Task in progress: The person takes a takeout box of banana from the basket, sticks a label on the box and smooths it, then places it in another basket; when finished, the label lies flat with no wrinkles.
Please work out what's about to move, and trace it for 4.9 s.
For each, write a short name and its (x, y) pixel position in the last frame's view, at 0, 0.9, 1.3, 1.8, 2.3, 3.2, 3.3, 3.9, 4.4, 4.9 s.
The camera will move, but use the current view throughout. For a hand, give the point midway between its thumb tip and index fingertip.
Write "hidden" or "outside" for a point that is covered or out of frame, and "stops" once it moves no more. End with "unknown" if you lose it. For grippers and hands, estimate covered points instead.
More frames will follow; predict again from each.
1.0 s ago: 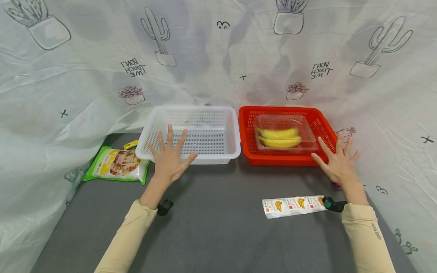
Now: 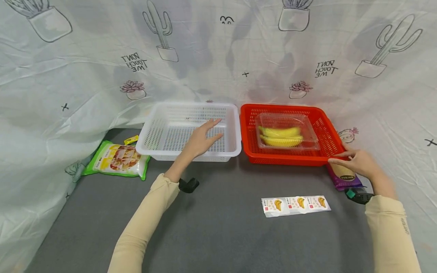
clear plastic box of bananas: (285, 133) (285, 133) (285, 133) (285, 133) (287, 132) (288, 132) (288, 132) (288, 132) (287, 132) (293, 129)
left hand: (220, 126) (250, 122) (261, 121) (269, 123) (267, 128) (270, 129) (270, 130) (277, 131) (280, 131) (282, 130)

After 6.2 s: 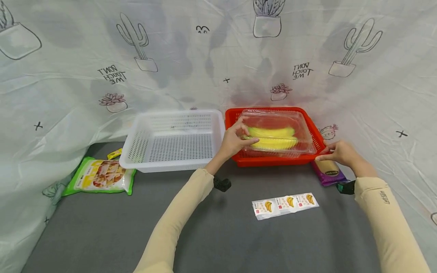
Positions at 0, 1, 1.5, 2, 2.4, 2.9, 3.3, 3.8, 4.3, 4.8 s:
clear plastic box of bananas: (274, 134) (265, 141) (271, 154) (276, 178) (272, 195) (252, 198) (235, 199) (217, 200) (202, 199) (188, 198)
left hand: (252, 137) (239, 146) (239, 161) (245, 192) (241, 213) (223, 219) (207, 221) (189, 224) (173, 225) (157, 222)

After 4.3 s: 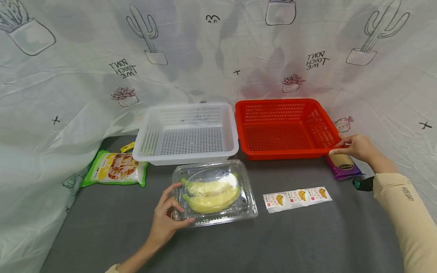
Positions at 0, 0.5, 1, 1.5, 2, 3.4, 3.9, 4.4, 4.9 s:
clear plastic box of bananas: (213, 193) (199, 191) (193, 192) (187, 191) stops
left hand: (185, 217) (169, 215) (160, 212) (155, 213) (153, 213) (237, 205) (268, 202) (273, 200) (268, 202)
right hand: (334, 153) (334, 154) (333, 153) (333, 153) (333, 153) (334, 157) (325, 179) (304, 191) (288, 198)

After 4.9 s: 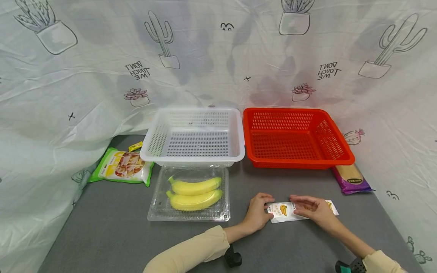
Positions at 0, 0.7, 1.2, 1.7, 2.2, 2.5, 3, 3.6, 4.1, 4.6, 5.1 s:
left hand: (272, 210) (272, 211) (272, 211) (274, 211) (274, 213) (275, 213) (276, 213) (278, 215) (277, 218) (278, 220) (270, 209)
right hand: (293, 207) (286, 209) (285, 210) (285, 212) (284, 214) (286, 213) (286, 213) (286, 215) (288, 216) (292, 218) (288, 214)

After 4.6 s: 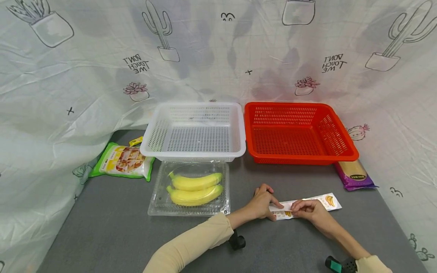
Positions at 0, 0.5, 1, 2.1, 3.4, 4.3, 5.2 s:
banana label sticker: (284, 214) (281, 211) (279, 204) (279, 205) (284, 197) (278, 192) (260, 187)
left hand: (278, 217) (271, 206) (271, 205) (269, 204) (270, 205) (230, 194) (151, 201)
right hand: (292, 215) (289, 211) (286, 206) (287, 209) (292, 200) (286, 193) (267, 187)

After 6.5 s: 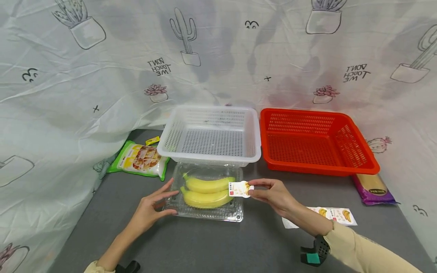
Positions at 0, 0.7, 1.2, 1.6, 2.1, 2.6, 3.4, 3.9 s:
banana label sticker: (240, 189) (221, 184) (213, 186) (212, 186) (210, 185) stops
right hand: (247, 189) (227, 184) (218, 184) (213, 180) (209, 180) (206, 181) (203, 171) (203, 186)

